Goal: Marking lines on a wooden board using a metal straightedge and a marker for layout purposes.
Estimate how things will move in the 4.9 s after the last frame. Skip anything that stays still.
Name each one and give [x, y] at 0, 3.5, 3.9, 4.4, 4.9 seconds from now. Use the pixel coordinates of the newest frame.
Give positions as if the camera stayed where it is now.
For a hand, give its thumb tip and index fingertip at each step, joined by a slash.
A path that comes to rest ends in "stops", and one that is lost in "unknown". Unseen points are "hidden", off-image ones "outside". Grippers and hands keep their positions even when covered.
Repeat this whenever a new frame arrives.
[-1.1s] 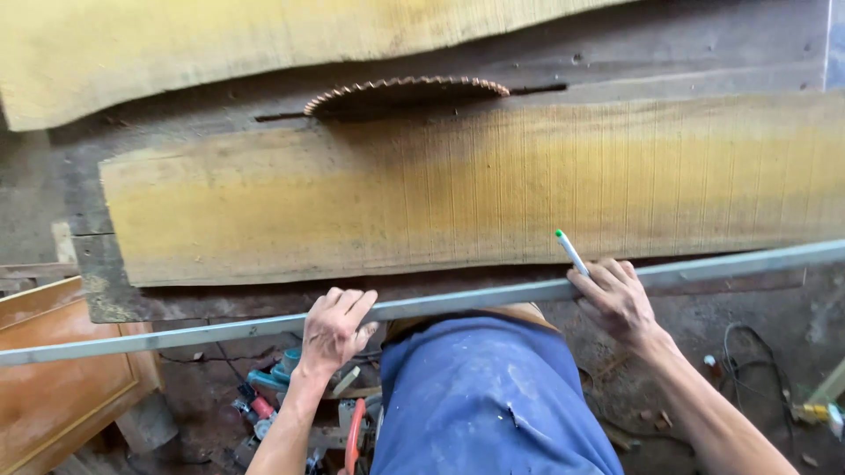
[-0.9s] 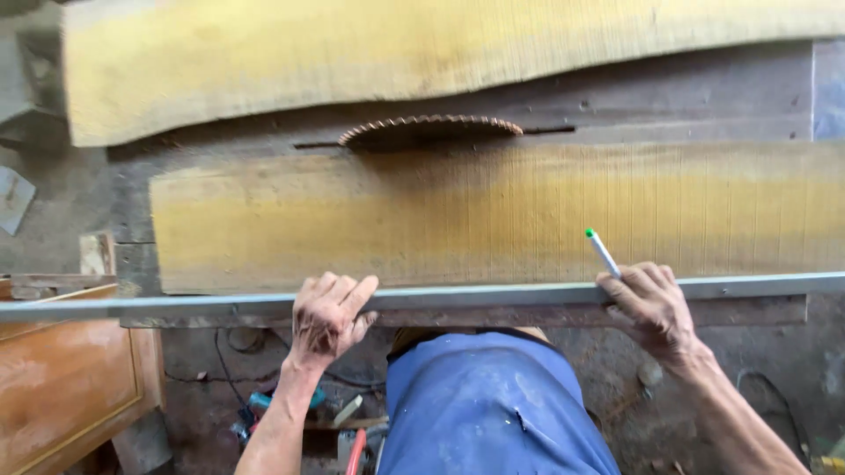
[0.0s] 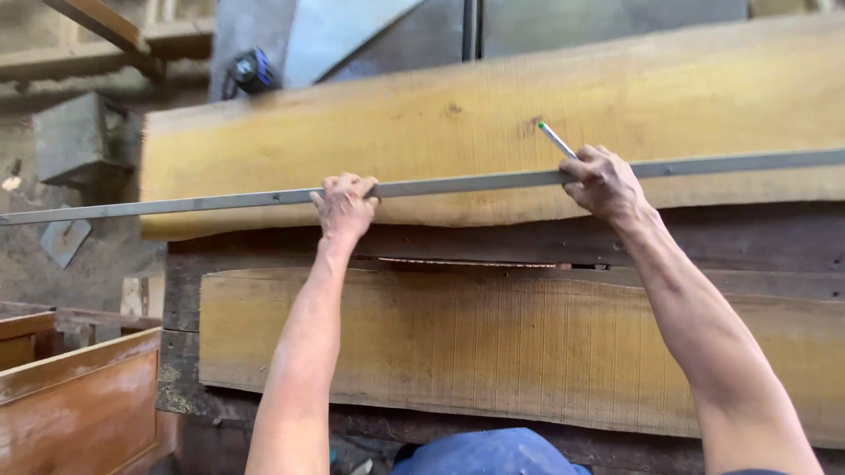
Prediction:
long metal straightedge: [436, 186] outside stops
white marker with green tip: [557, 141] hidden outside hidden hidden
narrower yellow wooden board: [522, 346] outside outside outside outside
right hand: [568, 185]/[565, 171] outside outside unknown

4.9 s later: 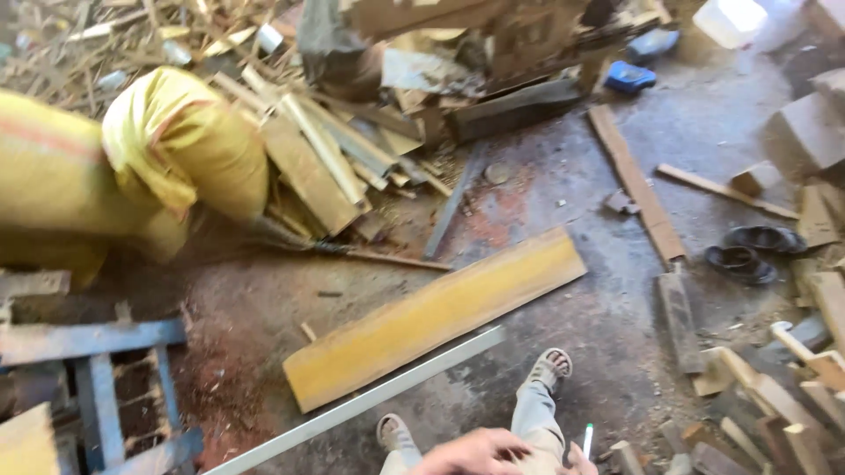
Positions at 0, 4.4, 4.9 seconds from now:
wooden stick with black rubber wrapping: [363, 253] [177, 50] [192, 39]
left hand: [518, 466]/[533, 450] [213, 72]/[205, 78] [216, 80]/[215, 75]

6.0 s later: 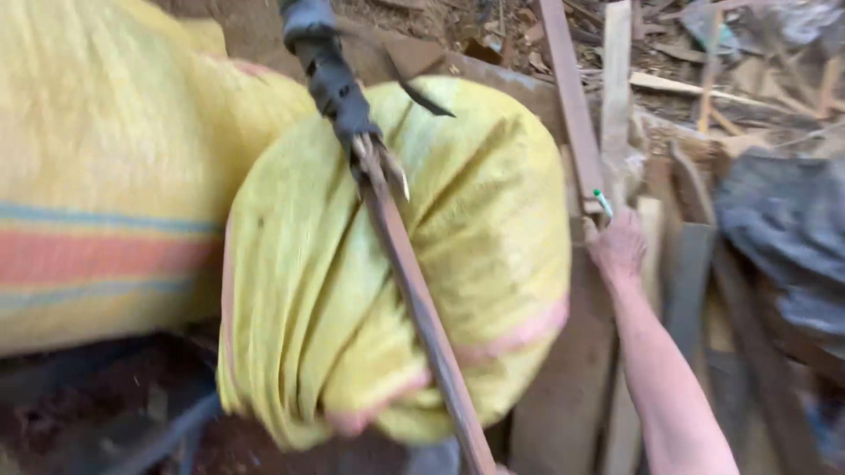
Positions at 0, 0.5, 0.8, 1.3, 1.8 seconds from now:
white marker with green tip: [603, 203] [688, 317] outside [621, 329] [635, 277]
wooden stick with black rubber wrapping: [444, 317] [347, 244] [336, 266] [331, 262] [318, 285]
flat reddish-brown wood strip: [570, 92] [648, 192] [631, 332] [639, 395] [662, 339]
right hand: [588, 225]/[616, 223] [674, 314]/[699, 316] outside [618, 334]/[636, 339] [622, 294]/[620, 280]

